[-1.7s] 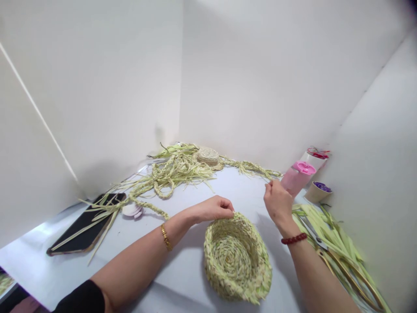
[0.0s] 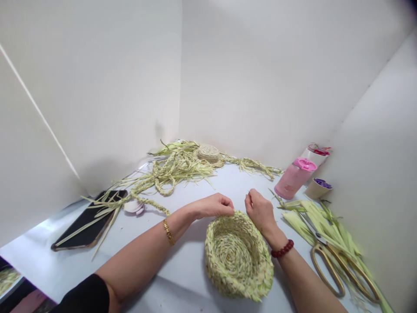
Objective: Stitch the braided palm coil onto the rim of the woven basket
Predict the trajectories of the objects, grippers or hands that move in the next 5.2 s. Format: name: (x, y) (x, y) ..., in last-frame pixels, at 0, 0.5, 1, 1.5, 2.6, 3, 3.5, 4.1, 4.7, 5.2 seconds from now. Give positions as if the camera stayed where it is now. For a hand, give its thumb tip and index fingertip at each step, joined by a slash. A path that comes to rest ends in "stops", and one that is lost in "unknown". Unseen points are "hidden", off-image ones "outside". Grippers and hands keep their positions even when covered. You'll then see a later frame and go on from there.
right hand: (248, 197)/(248, 202) (241, 217)/(252, 223) (244, 213)/(254, 220) (244, 213)/(254, 221) (245, 211)/(247, 214) (247, 217)/(244, 225) (242, 221)/(241, 228) (241, 223)/(239, 230) (240, 220)/(236, 226) (239, 219)/(235, 225)

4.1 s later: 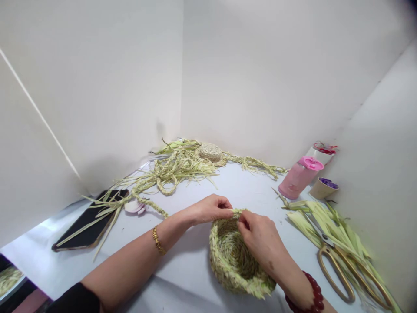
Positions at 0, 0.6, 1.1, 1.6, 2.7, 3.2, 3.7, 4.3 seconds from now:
right hand: (245, 224)/(244, 232) (244, 221)/(241, 227) (243, 220)/(239, 226) (247, 222)/(243, 229) (246, 220)/(243, 228) (248, 225)/(244, 233) (240, 208)/(240, 213) unknown

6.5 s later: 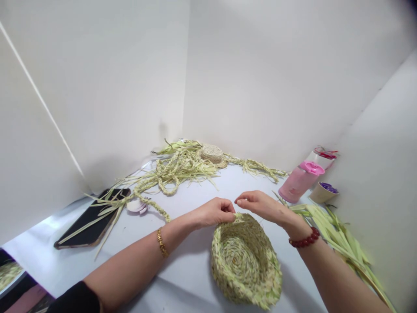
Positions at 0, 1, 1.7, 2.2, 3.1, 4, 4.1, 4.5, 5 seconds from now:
woven palm basket: (246, 260) (246, 258) (246, 260) (247, 260) (247, 260) (247, 263) (246, 264) (247, 264) (237, 248)
needle with thin thread: hidden (236, 206) (270, 166) hidden hidden (242, 203) (242, 203) hidden hidden
left hand: (233, 220)/(233, 220) (234, 220)/(235, 220) (234, 221)/(234, 221) (235, 221)/(236, 221) (235, 221)/(235, 222) (233, 219)/(232, 221) (233, 219)/(232, 221) (236, 218)/(233, 221) (233, 208)/(227, 213)
right hand: (240, 205)/(242, 211) (239, 209)/(243, 212) (273, 165)/(273, 170) (241, 210)/(241, 213) (256, 193)/(254, 192) (244, 206)/(251, 210) (243, 205)/(251, 209) (245, 221)/(253, 226) (246, 213)/(256, 221)

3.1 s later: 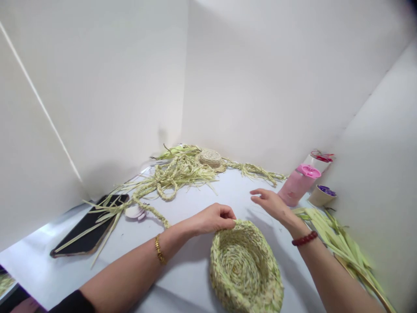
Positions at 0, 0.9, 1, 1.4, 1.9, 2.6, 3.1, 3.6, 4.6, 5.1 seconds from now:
woven palm basket: (246, 266) (246, 268) (246, 270) (246, 270) (237, 254) stops
left hand: (234, 226)/(234, 227) (232, 224)/(230, 225) (232, 224)/(230, 225) (235, 222)/(232, 225) (231, 212)/(226, 218) (234, 216)/(231, 219) (231, 216)/(231, 218) (231, 217)/(230, 217) (233, 212)/(231, 217) (232, 213)/(230, 218)
right hand: (254, 197)/(253, 196) (242, 210)/(249, 214) (242, 209)/(249, 213) (244, 226)/(252, 230) (245, 217)/(255, 226) (243, 217)/(248, 223) (249, 218)/(246, 222) (244, 224)/(243, 231) (243, 223)/(240, 228) (242, 221)/(240, 229)

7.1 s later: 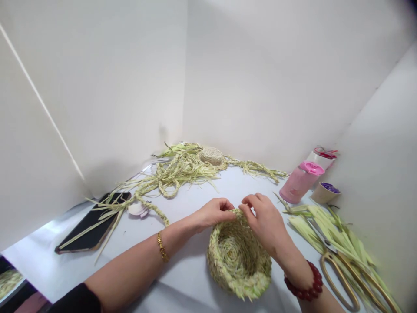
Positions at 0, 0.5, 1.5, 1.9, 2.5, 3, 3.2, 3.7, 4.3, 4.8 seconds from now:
needle with thin thread: (240, 204) (238, 172) (247, 191) (282, 178) (252, 185) (240, 202) (255, 186) (259, 183) (263, 181) (255, 185)
right hand: (242, 208)/(243, 212) (242, 169)/(243, 176) (251, 190)/(253, 195) (286, 177)/(284, 178) (251, 188)/(253, 194) (239, 202)/(249, 207) (256, 188)/(257, 194) (243, 203)/(244, 206) (265, 184)/(263, 187) (242, 205)/(244, 211)

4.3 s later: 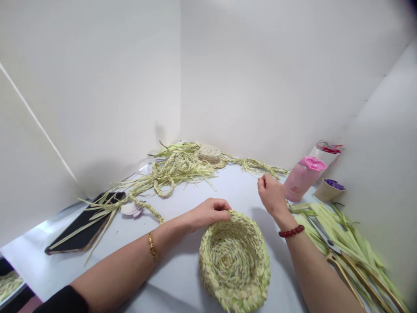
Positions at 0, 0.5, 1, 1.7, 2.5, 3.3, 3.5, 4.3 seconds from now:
woven palm basket: (235, 261) (234, 261) (234, 262) (233, 260) (233, 262) (232, 246) (231, 247) (231, 255)
long braided palm strand: (153, 211) (154, 212) (155, 212) (154, 209) (161, 234) (165, 222) (165, 222) (158, 215)
needle with thin thread: (260, 178) (251, 182) (240, 187) (254, 178) hidden hidden hidden hidden
left hand: (230, 219)/(232, 219) (229, 219)/(233, 218) (234, 212)/(228, 218) (230, 214)/(226, 218) (227, 217)/(214, 222) (229, 211)/(224, 213) (230, 212)/(225, 212) (235, 211)/(226, 216)
right hand: (262, 182)/(260, 185) (236, 204)/(239, 209) (242, 188)/(246, 195) (256, 181)/(256, 186) (240, 219)/(253, 226) (241, 212)/(247, 220) stops

